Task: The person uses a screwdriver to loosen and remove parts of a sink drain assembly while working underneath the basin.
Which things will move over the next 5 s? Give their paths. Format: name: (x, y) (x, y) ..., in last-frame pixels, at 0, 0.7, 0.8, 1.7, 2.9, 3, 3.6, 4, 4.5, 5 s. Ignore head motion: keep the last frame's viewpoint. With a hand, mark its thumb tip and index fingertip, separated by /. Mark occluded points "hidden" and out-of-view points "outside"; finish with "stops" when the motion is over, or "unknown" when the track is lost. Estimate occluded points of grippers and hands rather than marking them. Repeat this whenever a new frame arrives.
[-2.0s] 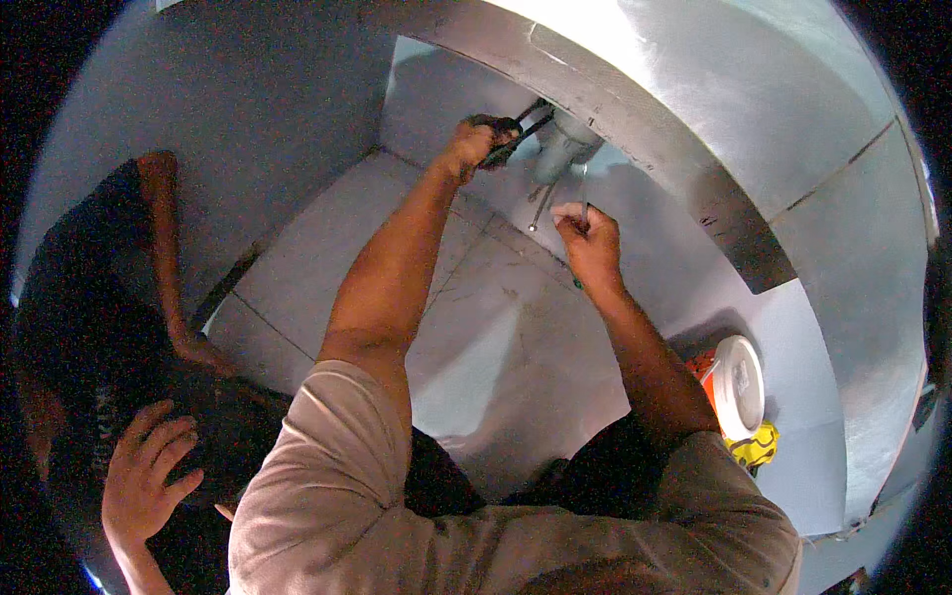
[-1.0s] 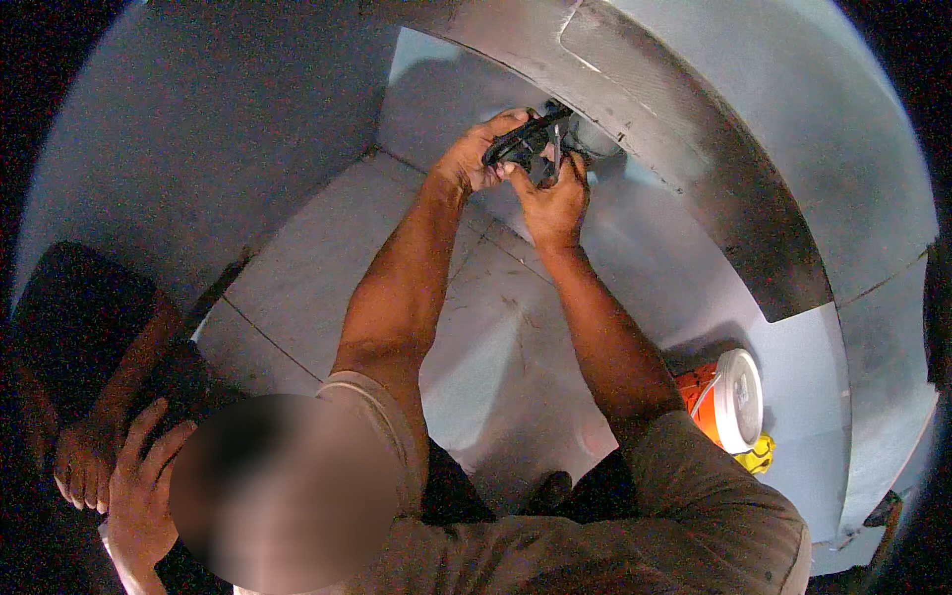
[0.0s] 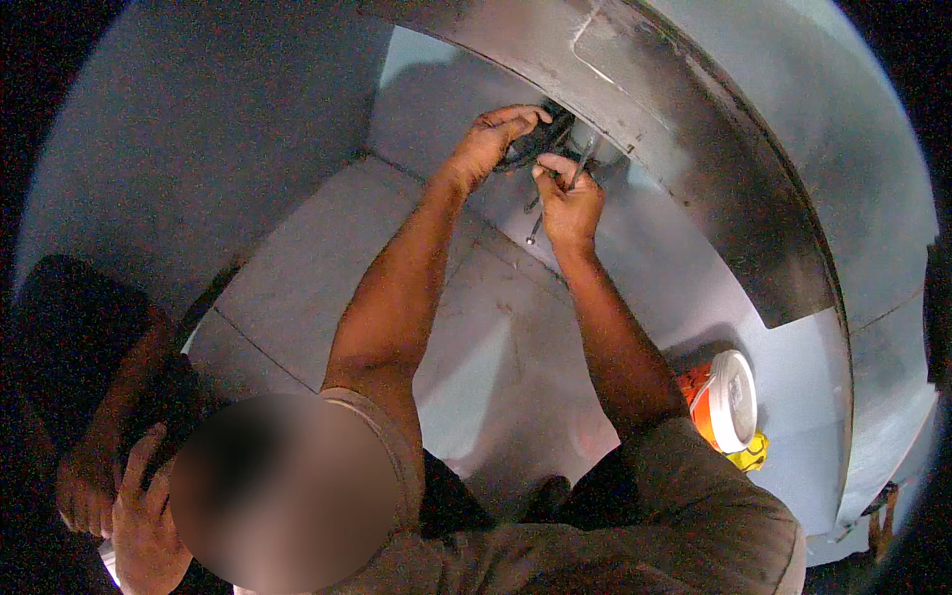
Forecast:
green-handled screwdriver: (574, 180) (578, 169) (580, 166) (571, 160) (570, 168) (569, 167) (554, 165) (566, 246) (568, 197) (565, 191)
black round fitting with hoses: (533, 140) (513, 128) (514, 131) (509, 131) (516, 141) (514, 141) (510, 131) (505, 128) (509, 125) (506, 116)
left hand: (536, 124)/(547, 125) (514, 97)/(528, 103) (512, 106)/(528, 114) (507, 104)/(528, 119) (517, 105)/(539, 126) (515, 104)/(538, 123) (498, 100)/(524, 115) (497, 92)/(536, 110) (505, 107)/(528, 110) (503, 88)/(536, 112)
right hand: (538, 167)/(543, 159) (535, 155)/(539, 148) (539, 146)/(543, 137) (523, 136)/(527, 131) (530, 152)/(534, 147) (530, 151)/(533, 146) (537, 161)/(544, 144) (552, 256)/(564, 212) (569, 227)/(577, 192) (571, 216)/(576, 199)

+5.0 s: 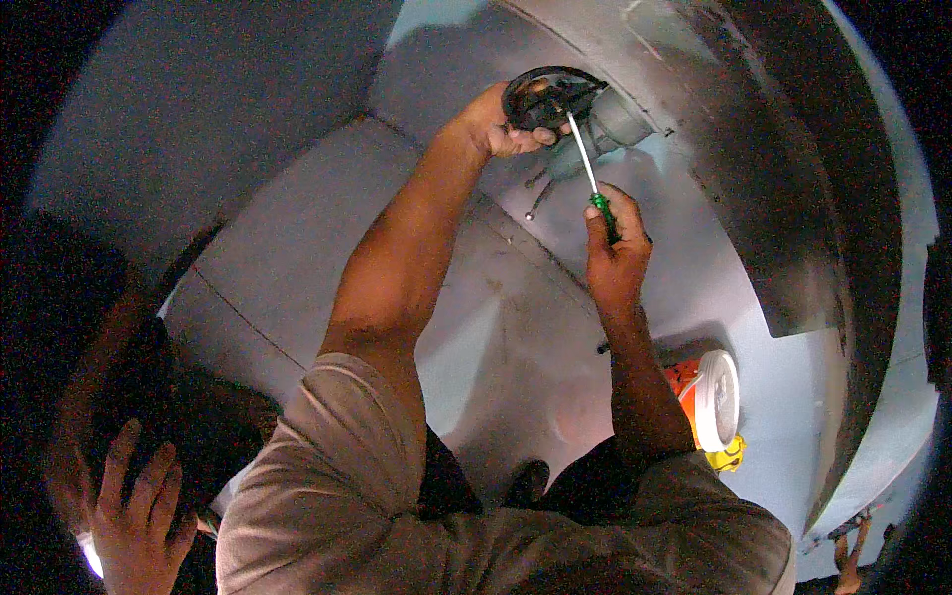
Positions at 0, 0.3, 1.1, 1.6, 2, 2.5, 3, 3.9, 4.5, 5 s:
green-handled screwdriver: (592, 183) (592, 181) (600, 175) (595, 177) (592, 179) (602, 173) (601, 175) (595, 163) (614, 162) (606, 162)
black round fitting with hoses: (540, 104) (548, 102) (543, 110) (542, 115) (544, 117) (534, 115) (545, 115) (539, 104) (561, 104) (561, 104)
left hand: (542, 78)/(569, 104) (552, 83)/(569, 105) (545, 79)/(572, 108) (546, 84)/(567, 112) (547, 89)/(564, 118) (546, 87)/(563, 109) (555, 87)/(576, 97) (533, 76)/(566, 86) (525, 87)/(556, 77) (550, 77)/(553, 81)
right hand: (595, 207)/(600, 191) (595, 207)/(600, 189) (604, 199)/(608, 180) (601, 199)/(604, 182) (598, 199)/(598, 180) (616, 206)/(625, 186) (617, 206)/(624, 193) (628, 184)/(618, 184) stops

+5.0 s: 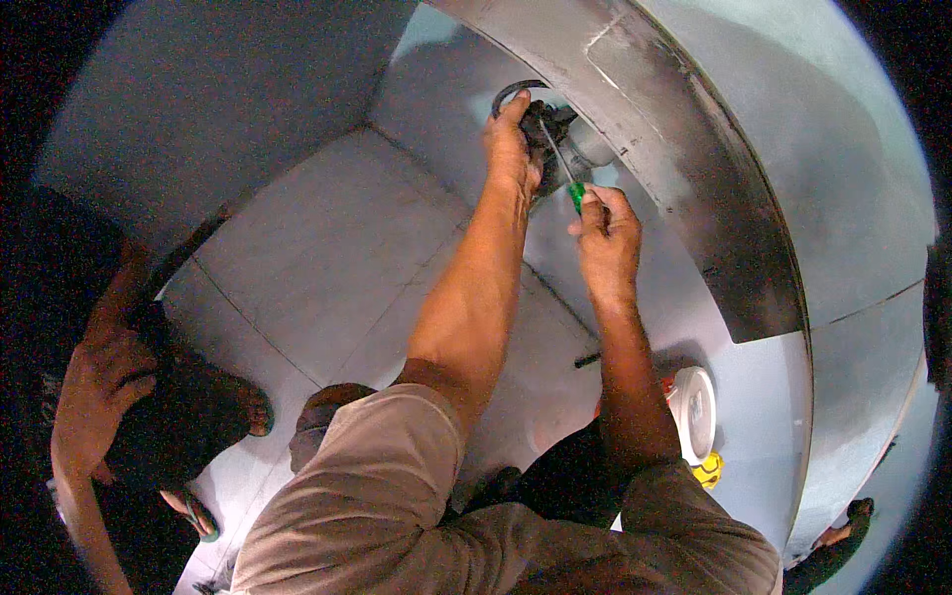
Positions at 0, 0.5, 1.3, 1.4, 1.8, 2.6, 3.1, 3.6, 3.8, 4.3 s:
green-handled screwdriver: (571, 178) (559, 189) (562, 188) (556, 190) (553, 201) (548, 186) (564, 192) (567, 200) (546, 188) (572, 191)
black round fitting with hoses: (538, 123) (536, 129) (544, 126) (538, 128) (534, 134) (516, 117) (523, 120) (524, 126) (505, 116) (530, 137)
left hand: (529, 99)/(533, 102) (516, 108)/(522, 105) (525, 103)/(537, 101) (523, 105)/(534, 103) (517, 108)/(525, 102) (492, 77)/(507, 81) (509, 79)/(518, 88) (506, 90)/(517, 90) (491, 79)/(507, 78) (517, 112)/(535, 127)
right hand: (589, 198)/(586, 195) (565, 214)/(569, 202) (572, 217)/(556, 211) (565, 219)/(558, 213) (570, 221)/(557, 218) (566, 215)/(563, 204) (569, 217)/(577, 197) (567, 216)/(567, 207) (568, 200)/(560, 193) (588, 209)/(583, 209)

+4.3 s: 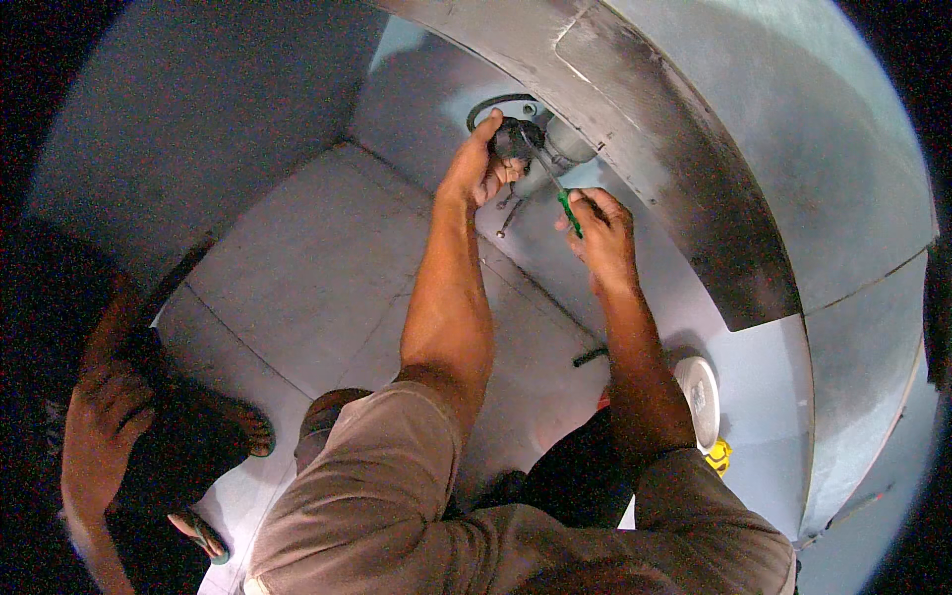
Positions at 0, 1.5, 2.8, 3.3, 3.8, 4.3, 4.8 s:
green-handled screwdriver: (556, 184) (512, 332) (547, 186) (554, 183) (557, 187) (557, 181) (562, 177)
right hand: (572, 199)/(568, 200) (515, 344)/(519, 333) (556, 202)/(553, 182) (556, 198)/(559, 172) (564, 196)/(566, 181) (565, 200)/(561, 185) (568, 195)/(570, 176)

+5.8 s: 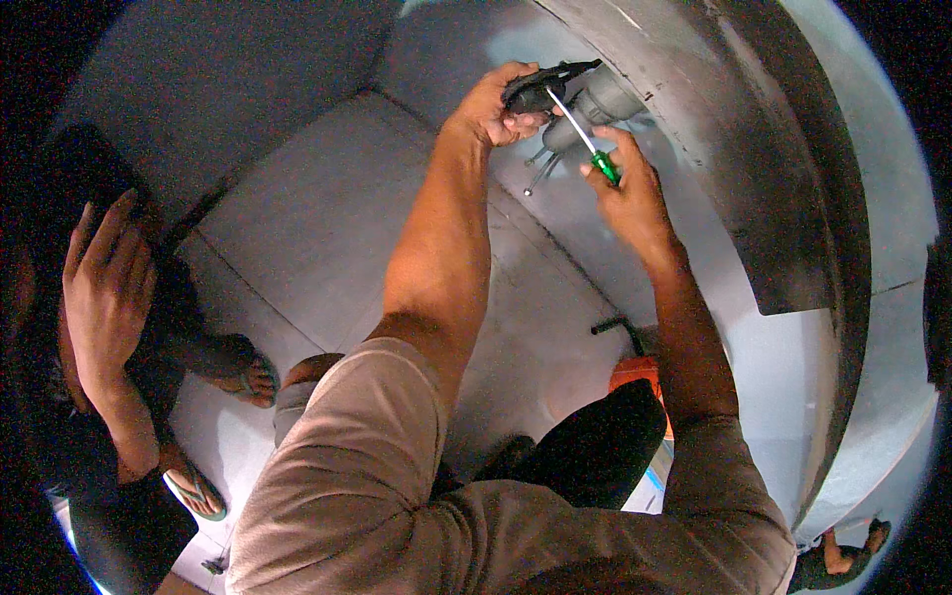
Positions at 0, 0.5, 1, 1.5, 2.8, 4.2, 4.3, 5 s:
green-handled screwdriver: (592, 147) (594, 148) (589, 151) (591, 153) (589, 152) (561, 132) (568, 140) (600, 133)
black round fitting with hoses: (534, 94) (532, 92) (531, 95) (536, 97) (530, 100) (536, 111) (547, 117) (570, 110)
left hand: (533, 68)/(551, 94) (531, 65)/(553, 97) (531, 68)/(560, 101) (536, 71)/(556, 101) (530, 76)/(562, 92) (521, 88)/(543, 94) (523, 92)/(544, 99) (313, 403)/(309, 392)
right hand: (593, 163)/(591, 145) (608, 169)/(604, 145) (610, 172)/(594, 152) (599, 167)/(595, 146) (597, 177)/(596, 145) (516, 109)/(540, 112) (520, 112)/(543, 114) (539, 119)/(575, 129)

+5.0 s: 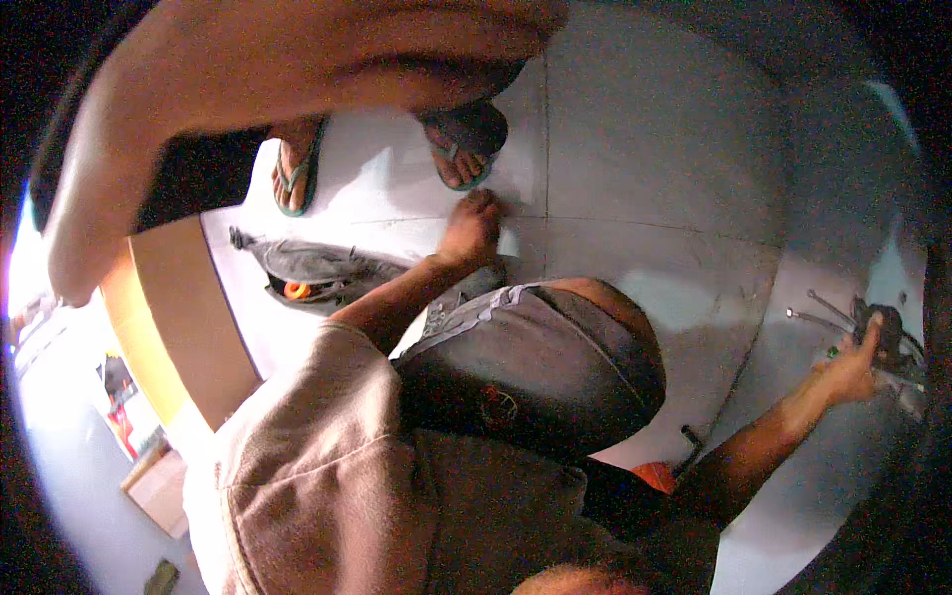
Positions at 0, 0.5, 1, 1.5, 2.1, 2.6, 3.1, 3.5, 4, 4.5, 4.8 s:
green-handled screwdriver: (870, 369) (868, 374) (861, 370) (869, 375) (882, 376) (869, 407) (867, 395) (848, 407) (872, 375) (904, 365) (898, 399)
black round fitting with hoses: (879, 330) (875, 330) (872, 334) (881, 338) (888, 343) (881, 371) (879, 363) (853, 382) (878, 325) (909, 338) (912, 368)
left hand: (491, 220)/(497, 208) (493, 237)/(501, 225) (531, 94)/(536, 77) (477, 71)/(480, 54) (513, 75)/(493, 49) (510, 90)/(487, 55) (512, 100)/(493, 64) (581, 87)/(568, 68) (889, 301)/(880, 322) unknown
right hand: (866, 307)/(865, 338) (878, 331)/(884, 337) (874, 315)/(888, 349) (877, 322)/(886, 347) (887, 341)/(894, 336) (872, 366)/(875, 359) (883, 354)/(879, 356) (875, 370)/(863, 365) (898, 366)/(877, 333) (900, 321)/(913, 344) (903, 363)/(903, 362)

